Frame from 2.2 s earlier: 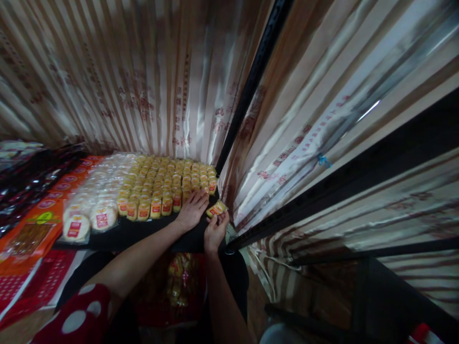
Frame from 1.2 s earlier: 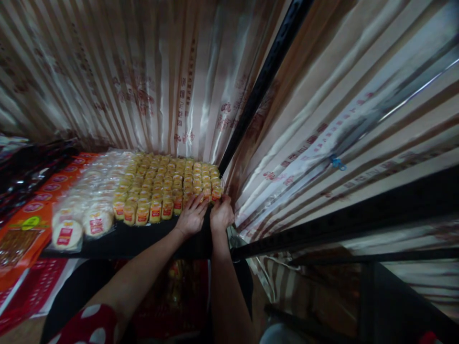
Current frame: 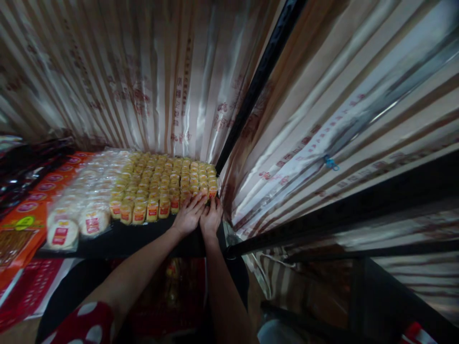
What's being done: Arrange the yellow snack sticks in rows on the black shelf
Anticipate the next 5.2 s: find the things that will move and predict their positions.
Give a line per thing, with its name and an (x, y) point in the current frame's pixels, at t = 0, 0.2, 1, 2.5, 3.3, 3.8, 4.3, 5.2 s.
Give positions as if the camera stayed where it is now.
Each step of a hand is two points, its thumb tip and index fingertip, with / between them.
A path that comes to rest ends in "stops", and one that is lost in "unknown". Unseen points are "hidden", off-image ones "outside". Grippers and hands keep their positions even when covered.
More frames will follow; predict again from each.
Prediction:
yellow snack packet with red label: hidden hidden hidden hidden hidden hidden (166, 288) (181, 253)
left hand: (201, 214)/(206, 205) (201, 214)/(205, 207) (199, 215)/(204, 205) (202, 218)/(208, 208) (157, 302)/(161, 289) (158, 302)/(164, 301) (164, 299)/(168, 285) (178, 275)/(178, 268)
right hand: (209, 208)/(212, 196) (210, 209)/(213, 197) (205, 226)/(204, 208) (205, 220)/(204, 205) (171, 291)/(168, 294) (166, 299)/(162, 294) (173, 285)/(169, 287) (184, 271)/(185, 255)

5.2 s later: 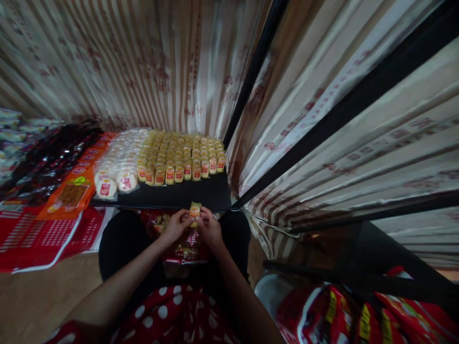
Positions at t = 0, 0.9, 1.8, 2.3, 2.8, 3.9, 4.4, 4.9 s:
yellow snack packet with red label: (195, 210) (217, 175) (214, 169) stops
left hand: (194, 219)/(193, 217) (215, 178)/(212, 177) (213, 180)/(212, 171) (211, 181)/(214, 173) (210, 181)/(213, 176) unknown
right hand: (198, 218)/(199, 208) (218, 191)/(217, 177) (215, 181)/(213, 175) (214, 183)/(213, 171) (214, 183)/(213, 173) (183, 247)/(184, 250) (180, 251)/(177, 248) (182, 240)/(179, 240)

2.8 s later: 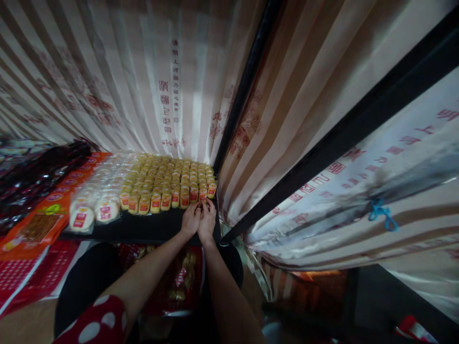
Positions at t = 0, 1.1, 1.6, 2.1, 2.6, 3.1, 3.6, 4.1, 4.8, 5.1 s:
yellow snack packet with red label: hidden hidden hidden hidden (166, 269) (165, 264) (174, 256) (180, 252) (189, 234) (195, 221)
right hand: (202, 210)/(200, 200) (165, 289)/(165, 293) (161, 294)/(157, 289) (165, 279)/(161, 279) (174, 270)/(171, 263) (174, 268)/(172, 251) (185, 252)/(181, 240) (189, 247)/(182, 245) (188, 238)/(187, 235) (195, 229)/(197, 217)

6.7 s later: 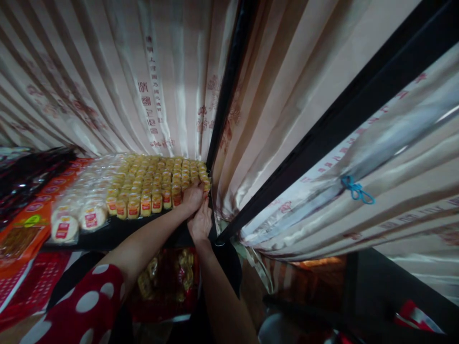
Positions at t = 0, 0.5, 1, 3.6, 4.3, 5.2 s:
yellow snack packet with red label: hidden hidden hidden hidden (151, 265) (166, 204)
left hand: (205, 191)/(205, 185) (205, 197)/(207, 190) (201, 207)/(206, 203) unknown

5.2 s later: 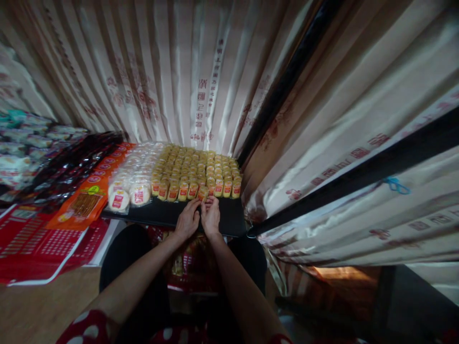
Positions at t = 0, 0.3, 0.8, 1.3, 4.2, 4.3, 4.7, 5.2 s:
yellow snack packet with red label: hidden hidden hidden hidden (189, 254) (190, 253) (198, 248) (204, 236)
left hand: (197, 213)/(203, 203) (197, 213)/(202, 202) (196, 213)/(202, 200) (197, 211)/(202, 199) (184, 253)/(187, 248) (185, 252)/(186, 245) (193, 244)/(193, 236) (198, 239)/(196, 231)

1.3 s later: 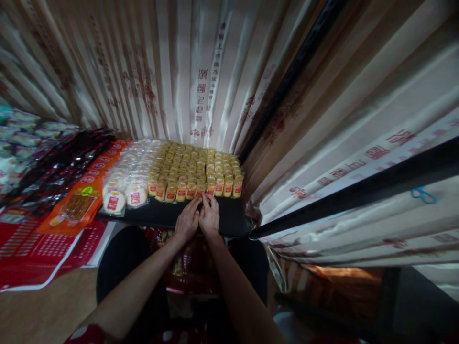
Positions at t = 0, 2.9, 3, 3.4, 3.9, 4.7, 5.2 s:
yellow snack packet with red label: hidden (189, 253) (189, 252) (197, 246) (202, 235) (223, 201) (219, 191)
left hand: (196, 212)/(202, 199) (183, 254)/(186, 249) (184, 253)/(186, 245) (193, 246)/(193, 237) (197, 242)/(195, 234) (217, 223)/(221, 210) (213, 217)/(220, 202)

